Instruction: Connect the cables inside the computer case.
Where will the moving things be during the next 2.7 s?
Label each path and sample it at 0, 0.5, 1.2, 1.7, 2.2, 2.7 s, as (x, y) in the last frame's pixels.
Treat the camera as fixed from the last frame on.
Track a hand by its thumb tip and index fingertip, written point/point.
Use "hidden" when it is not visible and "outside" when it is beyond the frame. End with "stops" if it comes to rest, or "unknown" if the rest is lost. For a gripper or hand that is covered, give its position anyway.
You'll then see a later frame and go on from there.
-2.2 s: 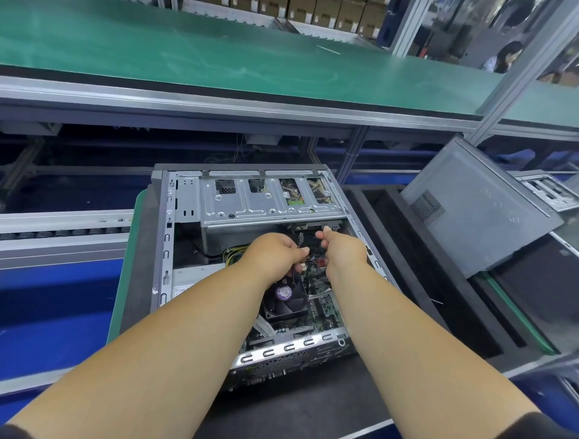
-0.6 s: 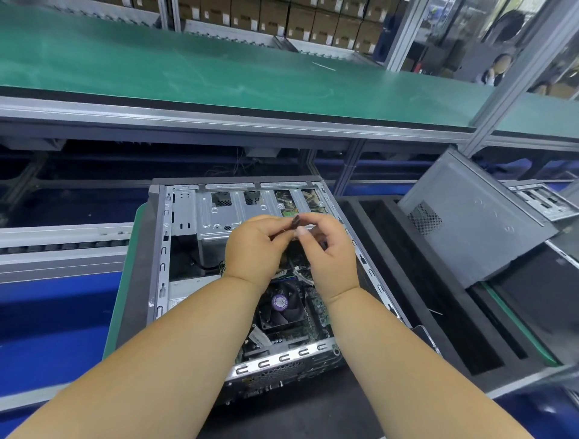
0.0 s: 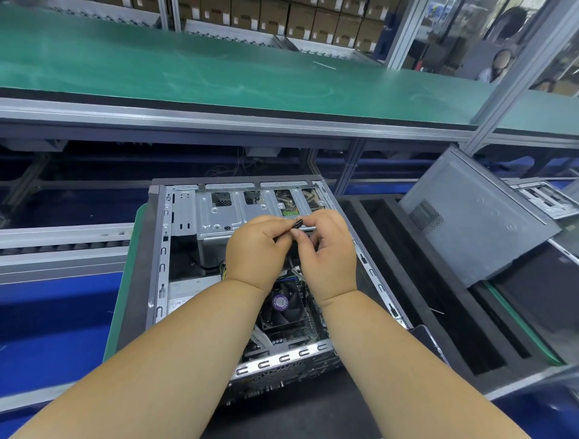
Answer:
black cable with connector: (298, 224) (299, 224) (317, 251) (313, 293) (317, 299) (314, 290)
left hand: (288, 231)/(297, 219) (291, 232)/(295, 222) (284, 269)/(296, 259) (295, 303)/(312, 282) (290, 297)/(307, 286) (289, 291)/(290, 294)
right hand: (298, 229)/(300, 225) (300, 231)/(298, 224) (320, 227)/(309, 220) (310, 275)/(309, 267) (327, 282)/(327, 284) (323, 279)/(318, 282)

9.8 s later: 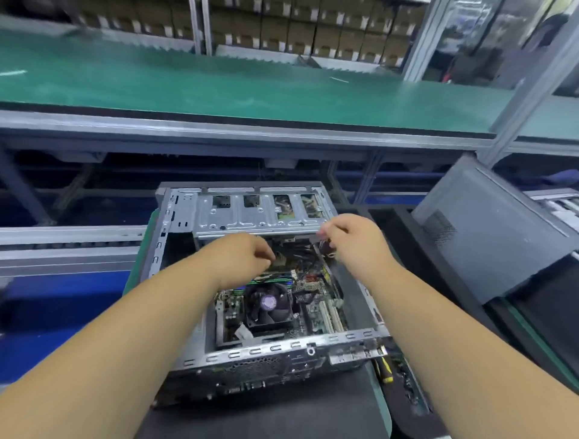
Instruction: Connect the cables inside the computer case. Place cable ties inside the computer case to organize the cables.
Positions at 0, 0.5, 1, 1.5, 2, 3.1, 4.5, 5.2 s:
left hand: (269, 259)/(277, 258) (280, 285)/(289, 272) outside/(83, 405) outside unknown
right hand: (326, 224)/(318, 237) (328, 244)/(314, 239) (136, 364)/(72, 388) outside outside outside outside outside

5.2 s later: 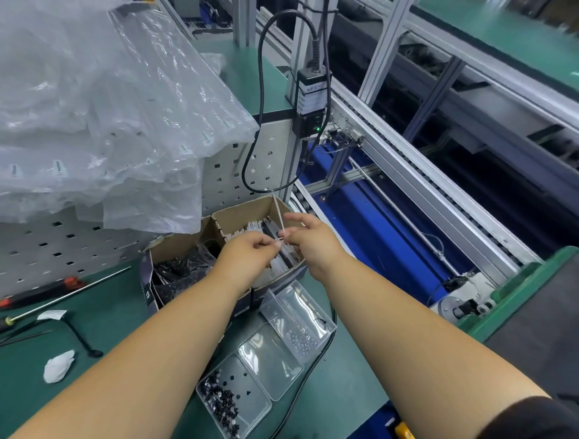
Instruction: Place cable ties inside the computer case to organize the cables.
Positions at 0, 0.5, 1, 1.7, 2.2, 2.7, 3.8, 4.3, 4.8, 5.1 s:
white cable tie: hidden (403, 219) outside outside outside outside hidden outside outside outside
left hand: (280, 241)/(279, 248) (360, 248)/(361, 255) outside outside outside outside outside outside outside outside
right hand: (286, 237)/(283, 219) (397, 225)/(396, 219) outside outside outside outside outside outside outside outside

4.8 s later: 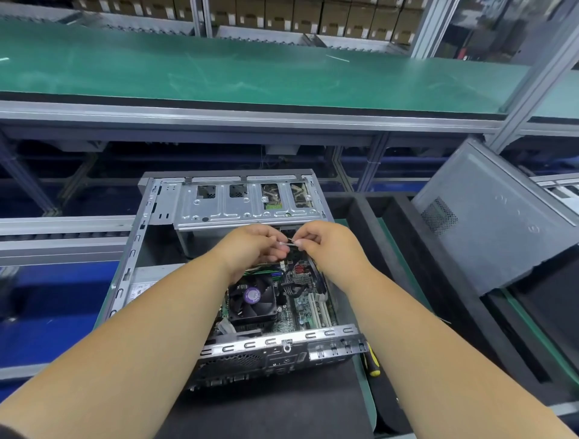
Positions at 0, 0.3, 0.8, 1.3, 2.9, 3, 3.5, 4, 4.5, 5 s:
left hand: (273, 240)/(283, 243) (282, 244)/(289, 242) (285, 246)/(291, 244) (290, 250)/(290, 246) (248, 239)/(246, 242) (247, 240)/(252, 240) (292, 247)/(294, 245) (286, 238)/(289, 238) (289, 245)/(290, 246) (269, 249)/(269, 249)
right hand: (297, 242)/(293, 243) (295, 245)/(291, 249) (299, 246)/(293, 249) (299, 248)/(292, 248) (306, 238)/(305, 242) (309, 241)/(306, 244) (307, 246)/(306, 246) (310, 249)/(302, 244) (302, 240)/(313, 248) (271, 279)/(273, 283)

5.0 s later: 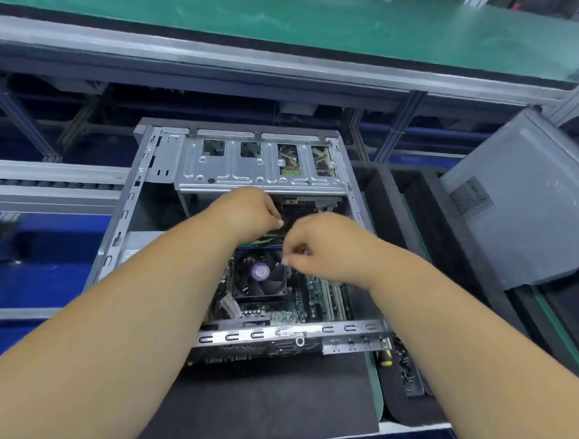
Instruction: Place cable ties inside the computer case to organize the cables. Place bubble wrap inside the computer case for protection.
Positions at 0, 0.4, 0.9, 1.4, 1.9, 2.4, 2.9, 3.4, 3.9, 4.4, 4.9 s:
left hand: (283, 221)/(283, 221) (262, 226)/(266, 230) (200, 219)/(214, 225) (223, 225)/(231, 217) (100, 301)/(117, 265) outside unknown
right hand: (285, 258)/(286, 262) (308, 295)/(291, 315) (288, 238)/(268, 250) (296, 241)/(286, 241) (188, 224)/(184, 234) outside unknown

